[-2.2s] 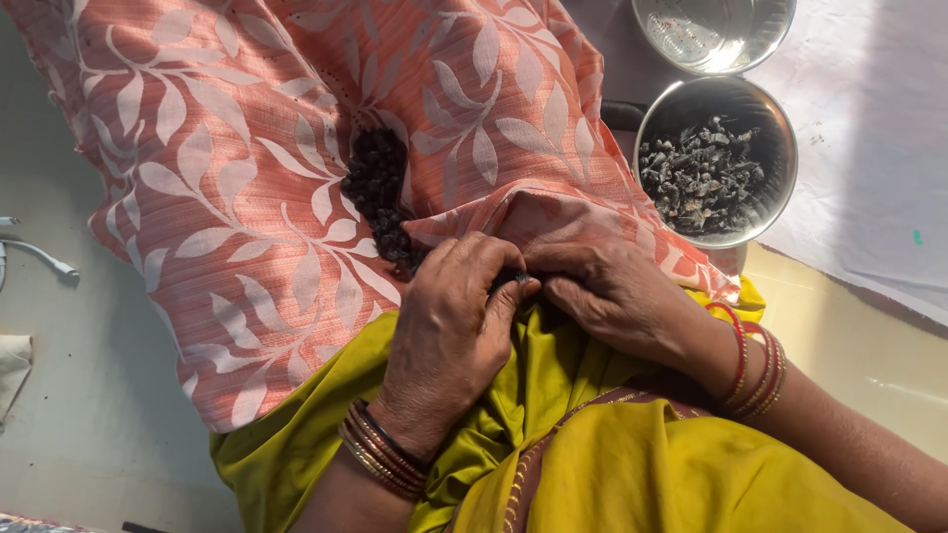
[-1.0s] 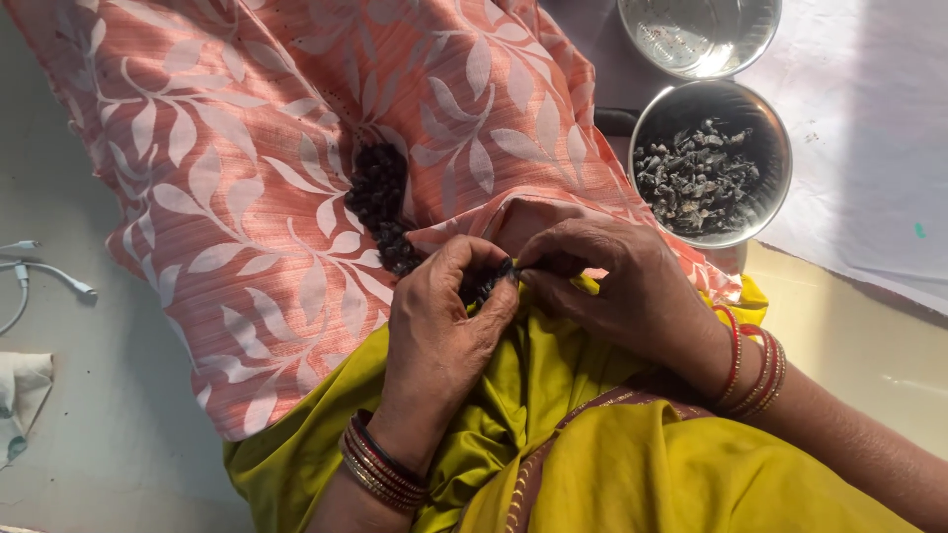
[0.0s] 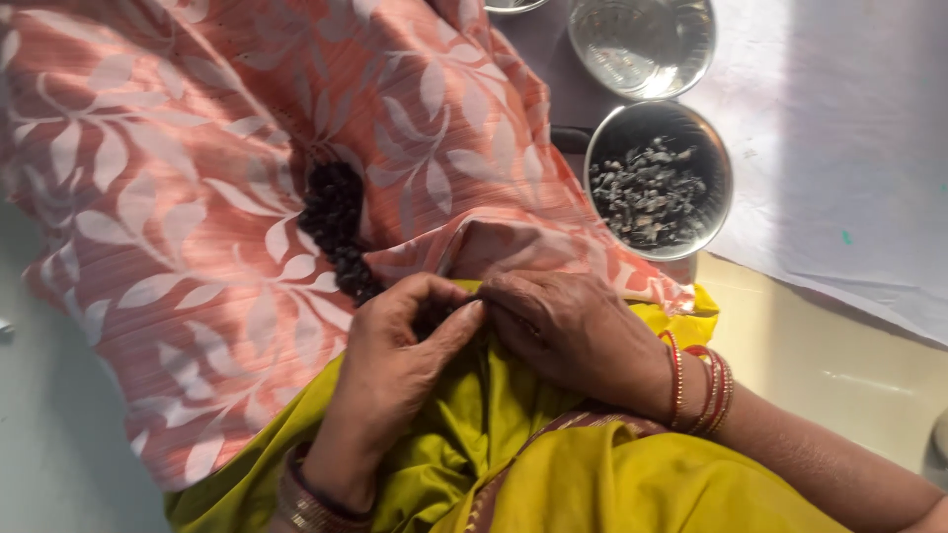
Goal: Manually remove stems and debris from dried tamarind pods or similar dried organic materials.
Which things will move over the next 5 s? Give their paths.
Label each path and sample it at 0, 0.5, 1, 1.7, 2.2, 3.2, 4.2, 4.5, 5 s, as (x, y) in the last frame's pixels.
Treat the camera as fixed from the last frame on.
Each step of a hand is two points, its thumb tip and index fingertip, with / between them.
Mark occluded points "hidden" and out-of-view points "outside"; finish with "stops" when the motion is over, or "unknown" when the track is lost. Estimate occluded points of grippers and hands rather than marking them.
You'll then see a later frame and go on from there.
bunch of dark dried pods: (471, 301) (464, 308) (460, 314) (462, 302) (488, 282) hidden (447, 290) (462, 287) (450, 292)
left hand: (477, 309)/(473, 307) (487, 316)/(474, 300) (493, 323)/(463, 267) (469, 299)/(467, 260) (491, 296)/(483, 287) (461, 335)/(465, 325) (468, 295)/(457, 280) (462, 288)/(448, 265) (469, 291)/(460, 271)
right hand: (496, 326)/(485, 299) (653, 201)/(623, 160) (502, 316)/(469, 296) (495, 309)/(470, 288) (503, 282)/(492, 262) (521, 295)/(499, 276) (660, 182)/(626, 151) (528, 268)/(501, 241) (506, 281)/(486, 266)

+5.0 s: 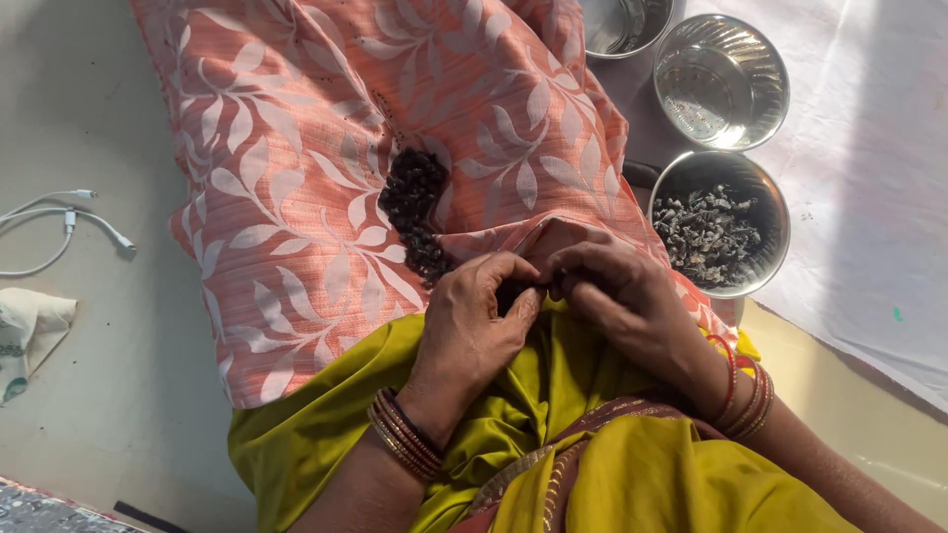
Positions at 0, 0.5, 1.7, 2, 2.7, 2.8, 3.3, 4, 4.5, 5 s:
bunch of dark dried pods: (518, 290) (526, 290) (503, 279) (529, 273) (542, 288) (541, 294) (528, 296) (516, 288) stops
left hand: (537, 293)/(530, 274) (540, 292)/(540, 286) (519, 281)/(511, 273) (532, 282)/(528, 268) (554, 307)/(540, 272) (560, 309)/(544, 274) (540, 301)/(535, 279) (551, 292)/(533, 263) (552, 278)/(527, 227) (538, 304)/(531, 271)
right hand: (573, 289)/(556, 273) (555, 297)/(548, 272) (577, 292)/(571, 309) (734, 231)/(720, 195) (569, 290)/(567, 279) (558, 292)/(563, 283) (565, 326)/(546, 308) (577, 270)/(544, 282) (555, 305)/(536, 291) (569, 285)/(553, 300)

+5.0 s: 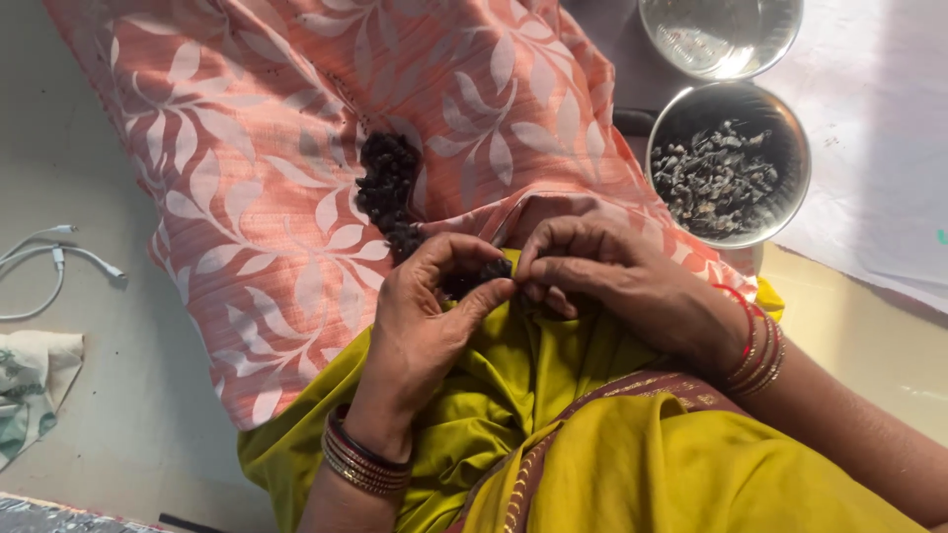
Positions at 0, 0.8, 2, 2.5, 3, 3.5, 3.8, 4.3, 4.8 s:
bunch of dark dried pods: (486, 274) (503, 283) (460, 259) (485, 255) (470, 287) (473, 286) (477, 294) (485, 266) (483, 277)
left hand: (509, 288)/(499, 255) (513, 293)/(479, 247) (476, 259)/(418, 212) (504, 268)/(481, 228) (491, 291)/(483, 272) (490, 294)/(478, 246) (500, 300)/(467, 213) (484, 273)/(452, 223) (492, 285)/(491, 227)
right hand: (534, 267)/(522, 284) (550, 286)/(520, 288) (482, 280)/(472, 253) (509, 251)/(497, 234) (511, 298)/(489, 276) (533, 231)/(506, 234) (500, 291)/(488, 257) (502, 279)/(499, 257) (508, 294)/(475, 277)

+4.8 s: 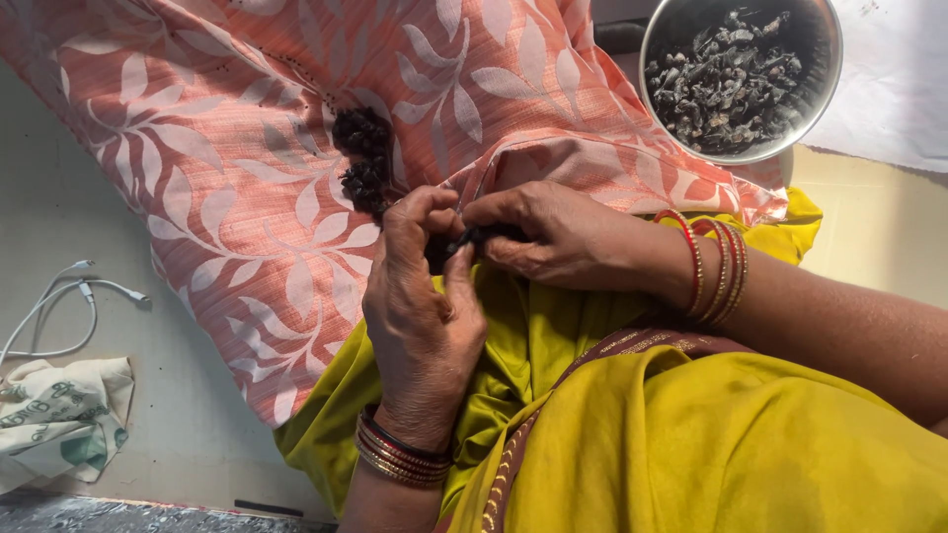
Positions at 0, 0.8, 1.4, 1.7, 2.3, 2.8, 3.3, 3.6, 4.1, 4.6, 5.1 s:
bunch of dark dried pods: (456, 243) (448, 223) (444, 252) (447, 248) (448, 240) (448, 249) (458, 259) (452, 235) (442, 242) (447, 238) (452, 234)
left hand: (465, 251)/(440, 191) (442, 232)/(399, 201) (474, 246)/(419, 212) (475, 258)/(425, 182) (450, 253)/(440, 231) (457, 261)/(442, 247) (439, 273)/(449, 240) (447, 247)/(437, 241) (450, 247)/(441, 219) (469, 247)/(451, 239) (451, 234)/(436, 217)
right hand: (492, 253)/(456, 241) (466, 236)/(457, 226) (499, 229)/(474, 239) (467, 249)/(462, 246) (472, 238)/(463, 236) (470, 241)/(461, 249) (487, 263)/(456, 243) (501, 224)/(467, 236) (465, 243)/(459, 235) (487, 240)/(437, 213) (470, 239)/(447, 242)

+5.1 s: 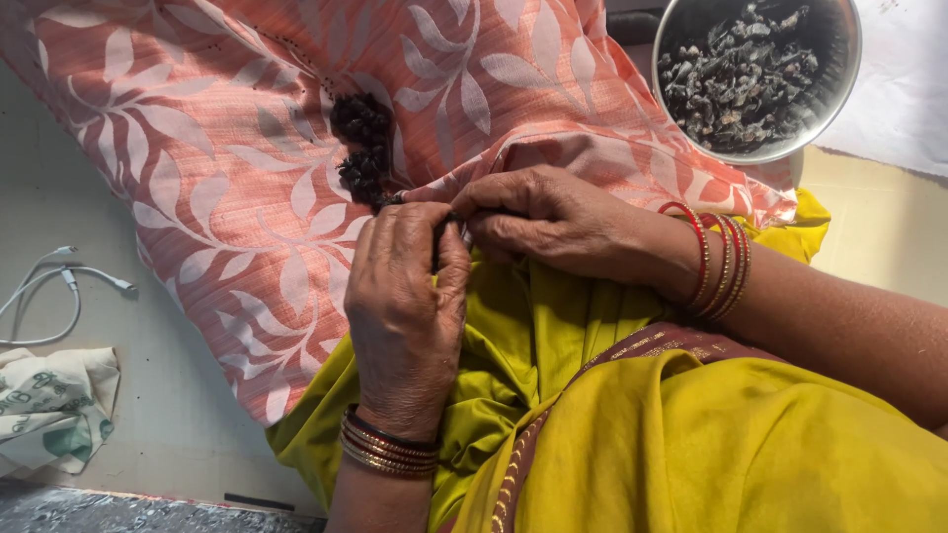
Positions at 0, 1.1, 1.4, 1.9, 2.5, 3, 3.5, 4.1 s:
bunch of dark dried pods: (456, 228) (455, 235) (450, 233) (443, 230) (428, 236) (448, 231) (447, 231) (458, 243)
left hand: (456, 228)/(442, 210) (456, 257)/(443, 223) (459, 257)/(443, 209) (466, 233)/(447, 209) (454, 230)/(432, 200) (475, 235)/(453, 211) (449, 222)/(436, 203) (436, 223)/(408, 186)
right hand: (474, 233)/(449, 237) (475, 220)/(453, 217) (465, 238)/(458, 218) (467, 212)/(453, 217) (472, 223)/(452, 209) (470, 220)/(464, 207) (471, 225)/(466, 221) (468, 232)/(459, 227)

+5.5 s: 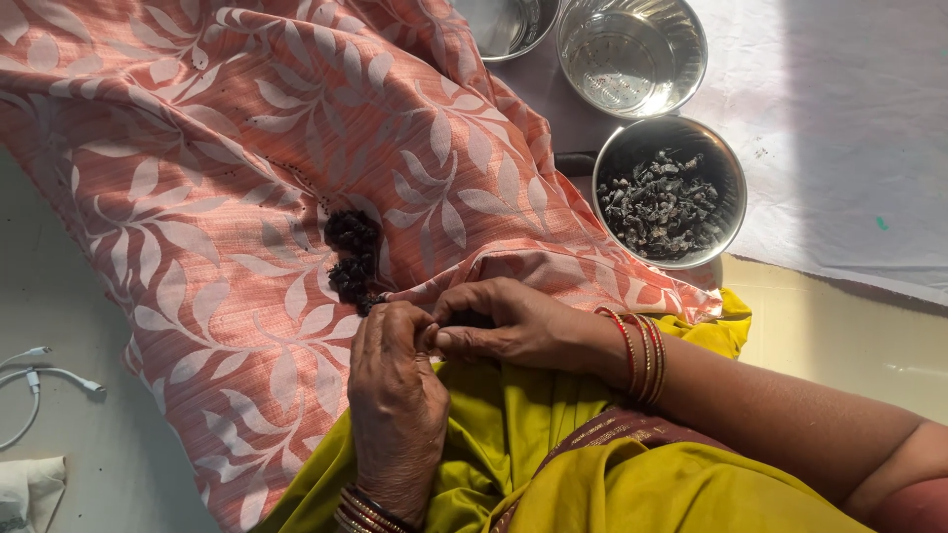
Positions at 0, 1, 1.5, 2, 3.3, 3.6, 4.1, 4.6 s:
small cluster of dark dried pods: hidden hidden hidden hidden (485, 357) (478, 358) (484, 369) (485, 379)
left hand: (424, 345)/(422, 323) (433, 349)/(439, 329) (425, 327)/(422, 322) (474, 358)/(442, 314) (488, 378)/(478, 347) (483, 378)/(466, 348) (473, 359)/(475, 355) (481, 372)/(486, 370)
right hand: (444, 340)/(432, 343) (462, 332)/(434, 324) (585, 178)/(571, 183) (528, 322)/(487, 288) (517, 366)/(489, 348) (522, 368)/(497, 353) (519, 370)/(500, 378) (528, 368)/(536, 381)

